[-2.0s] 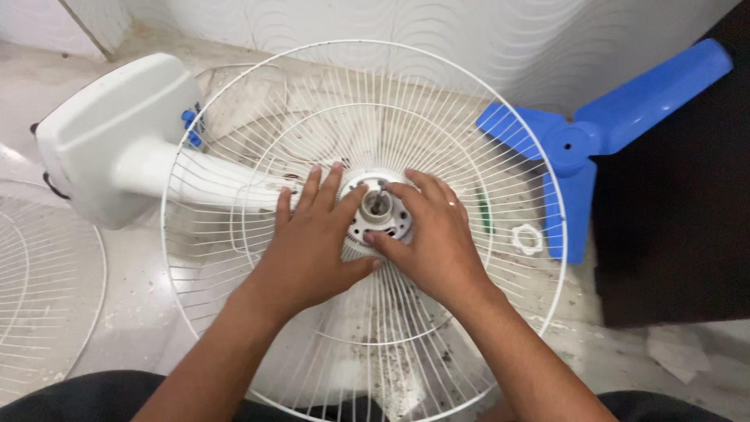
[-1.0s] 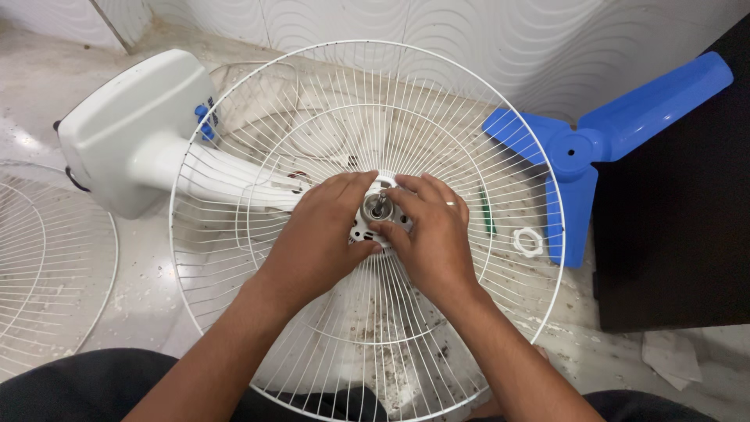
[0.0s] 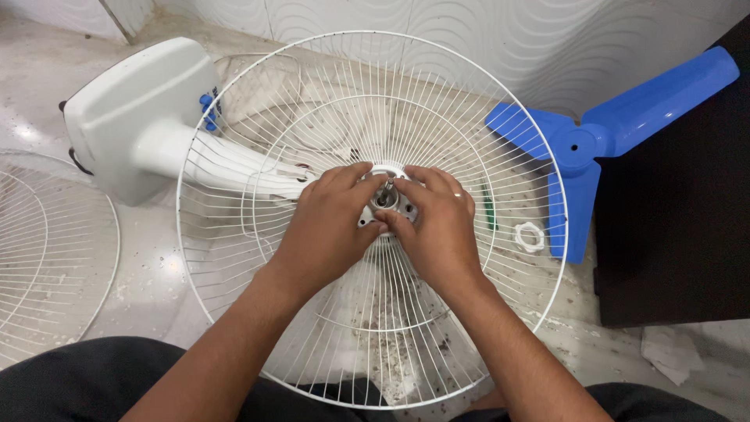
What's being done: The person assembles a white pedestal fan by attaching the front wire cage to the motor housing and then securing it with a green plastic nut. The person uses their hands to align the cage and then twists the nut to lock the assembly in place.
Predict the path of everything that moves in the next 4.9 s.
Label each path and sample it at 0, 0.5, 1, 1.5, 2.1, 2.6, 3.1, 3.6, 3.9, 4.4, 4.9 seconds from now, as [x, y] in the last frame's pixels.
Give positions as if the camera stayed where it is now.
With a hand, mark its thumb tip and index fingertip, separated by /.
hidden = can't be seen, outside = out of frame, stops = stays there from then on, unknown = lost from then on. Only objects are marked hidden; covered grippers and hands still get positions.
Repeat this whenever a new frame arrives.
white wire fan cage with perforated hub: [383, 199] [383, 203] [378, 202] [379, 200] [382, 194] [380, 193] [382, 193] [383, 188] [385, 179] stops
left hand: [386, 230]/[386, 176] [373, 208]/[383, 177] [382, 231]/[376, 176] [346, 195]/[346, 145] [214, 144]/[200, 105] [202, 150]/[205, 111] [229, 144]/[222, 133] [177, 101]/[208, 115] [169, 96]/[213, 94] [149, 96]/[213, 88] [220, 166]/[215, 98]
right hand: [381, 216]/[395, 183] [386, 216]/[397, 184] [375, 263]/[411, 166] [379, 241]/[409, 168] [508, 165]/[556, 120] [524, 184]/[523, 180] [530, 178]/[526, 178] [537, 172]/[535, 174] [532, 170]/[536, 167] [539, 151]/[530, 158] [540, 152]/[535, 153]

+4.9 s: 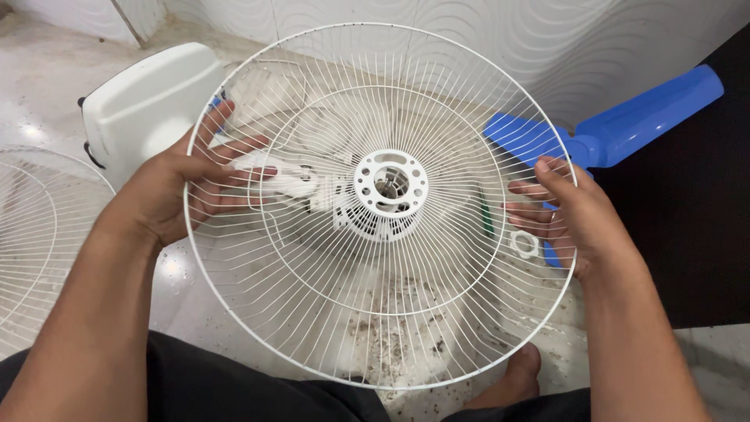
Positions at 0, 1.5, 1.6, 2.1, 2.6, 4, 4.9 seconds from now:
white wire fan cage with perforated hub: [390, 185] [379, 200] [382, 198] [379, 197] [375, 203] [379, 201] [372, 176]
left hand: [230, 171]/[227, 106] [219, 192]/[221, 130] [223, 193]/[227, 133] [233, 165]/[226, 137] [214, 143]/[215, 166] [206, 143]/[223, 169] [173, 112]/[203, 116]
right hand: [540, 164]/[536, 164] [518, 174]/[515, 182] [519, 173]/[519, 180] [517, 181]/[517, 185] [533, 176]/[517, 170] [524, 192]/[541, 150] [540, 170]/[557, 128]

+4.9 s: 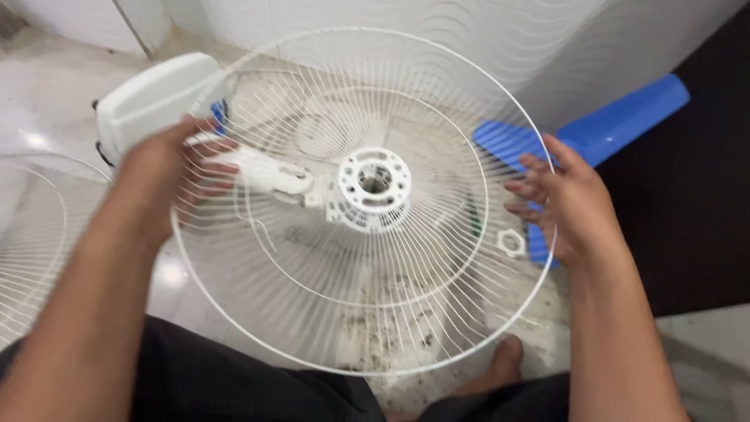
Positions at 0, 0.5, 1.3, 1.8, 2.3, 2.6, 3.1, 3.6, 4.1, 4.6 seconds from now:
white wire fan cage with perforated hub: [374, 183] [233, 140] outside outside [53, 215] stops
left hand: [191, 121]/[218, 126] outside outside outside outside outside outside [260, 29]/outside [364, 179]/[361, 139] [362, 181]/[362, 149]
right hand: [531, 178]/[547, 140] [399, 92]/[419, 54] outside/[14, 116] [23, 212]/[33, 177] [7, 247]/[18, 184] [76, 172]/[80, 117] [354, 156]/[364, 115] [424, 163]/[428, 124] [375, 189]/[386, 143] [377, 198]/[380, 151]

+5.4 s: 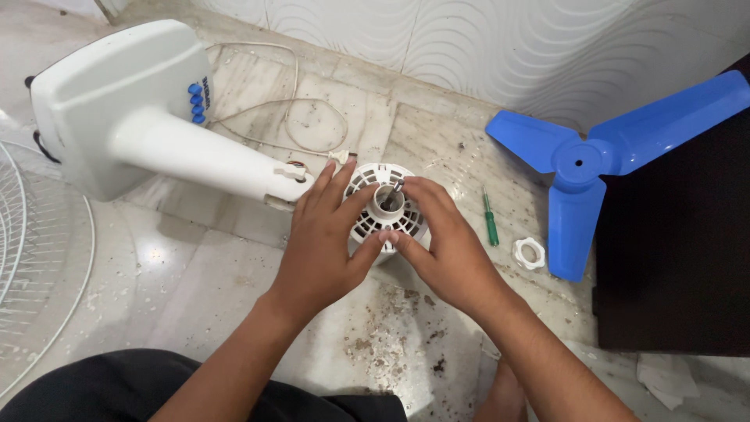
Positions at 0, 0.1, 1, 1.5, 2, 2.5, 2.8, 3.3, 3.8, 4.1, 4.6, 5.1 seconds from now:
white fan body with motor and base: [211, 158] [211, 158] [217, 174] [204, 171] [208, 165] [336, 142] [310, 145] [268, 171] [299, 186] [289, 185] [264, 189] [255, 183]
left hand: [387, 236]/[375, 186] [392, 243]/[376, 185] [387, 280]/[380, 171] [396, 278]/[376, 173] [407, 243]/[366, 105] [447, 170]/outside [411, 90]/outside [300, 46]/outside [375, 86]/[249, 23] [350, 120]/[228, 41] [250, 110]/[172, 52] [141, 76]/[136, 34]
right hand: [387, 236]/[404, 185] [390, 237]/[404, 185] [377, 280]/[404, 206] [379, 265]/[400, 205] [383, 238]/[432, 143] [430, 181]/[561, 40] [446, 158]/[608, 13] [431, 194]/[489, 65] [391, 203]/[509, 45] [403, 212]/[494, 49] [299, 308]/[325, 167] [267, 259]/[303, 158]

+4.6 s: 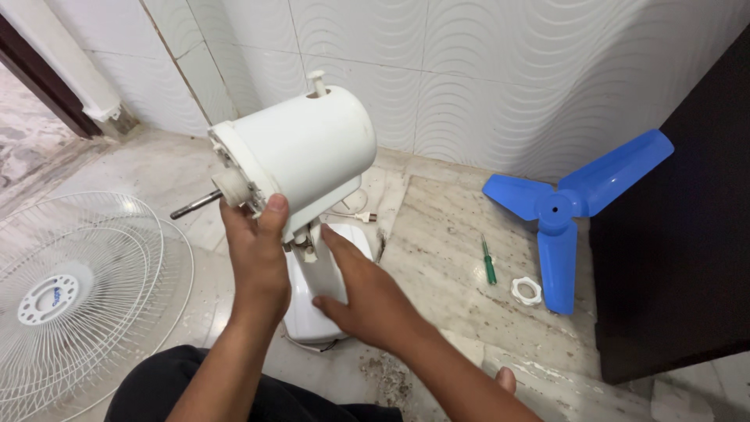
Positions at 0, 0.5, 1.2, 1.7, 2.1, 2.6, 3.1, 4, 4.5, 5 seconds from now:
white fan body with motor and base: [308, 240] [305, 231] [349, 250] [344, 259] [345, 276] [349, 280] [354, 278] [387, 272] [397, 273] [441, 282]
left hand: [280, 198]/[251, 174] [239, 191]/[237, 167] [209, 230]/[264, 192] [216, 254]/[267, 222] [223, 268]/[273, 246] [239, 263]/[282, 255] [260, 250]/[273, 268] [348, 290]/[337, 251] [382, 261]/[378, 228] [517, 221]/[512, 218]
right hand: [313, 303]/[327, 221] [299, 278]/[323, 217] [345, 285]/[355, 231] [345, 290]/[352, 239] [344, 303]/[349, 257] [349, 307]/[353, 263] [356, 305]/[358, 264] [417, 245]/[418, 217] [502, 202]/[504, 194] [538, 258]/[536, 258]

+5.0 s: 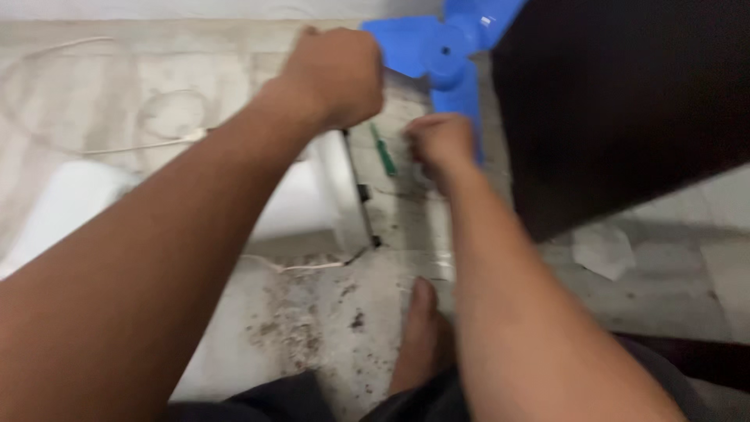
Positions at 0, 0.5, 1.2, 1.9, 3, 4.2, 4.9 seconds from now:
white fan body with motor and base: [293, 202] [322, 210] [246, 196] [178, 222] [172, 238] [159, 232] [148, 233]
green screwdriver: [383, 152] [383, 155] outside [104, 161] [82, 195] [98, 183] [103, 182]
left hand: [366, 89]/[361, 88] [384, 109]/[386, 99] [239, 207]/[203, 124] [61, 235]/[70, 195] [111, 233]/[117, 217] [84, 225]/[105, 216] [65, 216]/[63, 178]
right hand: [409, 135]/[407, 135] [388, 176]/[396, 166] outside [136, 159]/[144, 135] [102, 203]/[94, 183] [113, 195]/[105, 182] [116, 190]/[113, 182]

